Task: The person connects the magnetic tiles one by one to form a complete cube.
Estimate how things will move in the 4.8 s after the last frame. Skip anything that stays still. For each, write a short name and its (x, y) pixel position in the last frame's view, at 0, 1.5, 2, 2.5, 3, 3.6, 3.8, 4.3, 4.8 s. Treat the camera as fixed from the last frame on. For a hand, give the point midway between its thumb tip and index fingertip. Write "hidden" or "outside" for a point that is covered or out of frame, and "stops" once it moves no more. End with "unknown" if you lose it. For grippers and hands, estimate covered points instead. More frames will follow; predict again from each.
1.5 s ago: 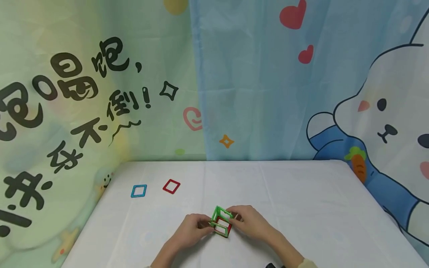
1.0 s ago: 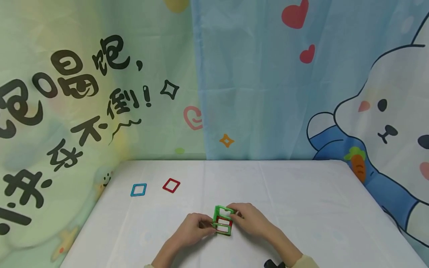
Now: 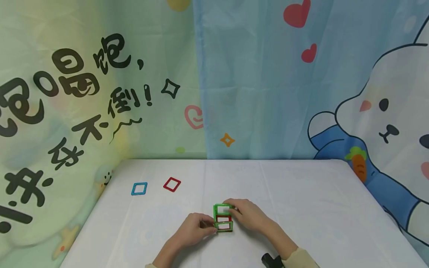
left hand: (231, 221) (230, 215) (231, 214) (230, 210) (231, 210) (233, 208) (231, 206) (226, 219) (228, 220)
right hand: (238, 203) (242, 208) (242, 210) (242, 214) (239, 210) (237, 214) (236, 215) (237, 211) (238, 211)

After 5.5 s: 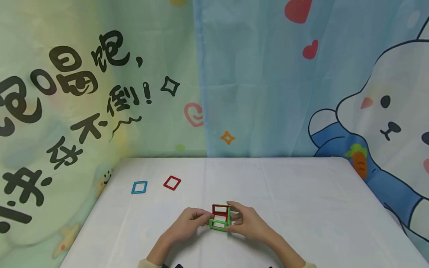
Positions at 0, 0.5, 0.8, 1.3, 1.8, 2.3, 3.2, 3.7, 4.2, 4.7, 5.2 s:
red square magnetic tile: (172, 182) (172, 182) (172, 182) (172, 182) (173, 183) (176, 183) (184, 190) (187, 196) (202, 208) (208, 217) (209, 217)
left hand: (226, 211) (212, 192) (194, 184) (188, 179) (189, 181) (190, 179) (201, 185) (206, 189) (220, 200) (227, 207) (228, 208)

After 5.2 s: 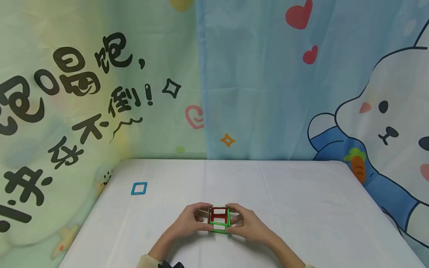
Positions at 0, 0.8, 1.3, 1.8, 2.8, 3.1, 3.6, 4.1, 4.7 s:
blue square magnetic tile: (139, 188) (139, 188) (139, 188) (139, 188) (139, 188) (139, 188) (139, 189) (142, 188) (161, 189)
left hand: (227, 210) (228, 212) (228, 212) (202, 197) (152, 182) (153, 185) (155, 187) (157, 186) (175, 187)
right hand: (238, 211) (237, 220) (240, 211) stops

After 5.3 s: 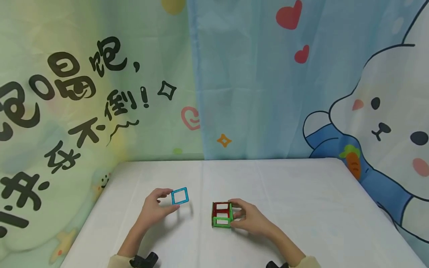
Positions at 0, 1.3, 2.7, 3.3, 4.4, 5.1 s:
blue square magnetic tile: (180, 196) (219, 204) (224, 208) stops
left hand: (192, 194) (230, 200) (233, 202) (233, 203) (229, 197) (229, 198)
right hand: (241, 207) (243, 204) (243, 204) (242, 205) (233, 197) (233, 197)

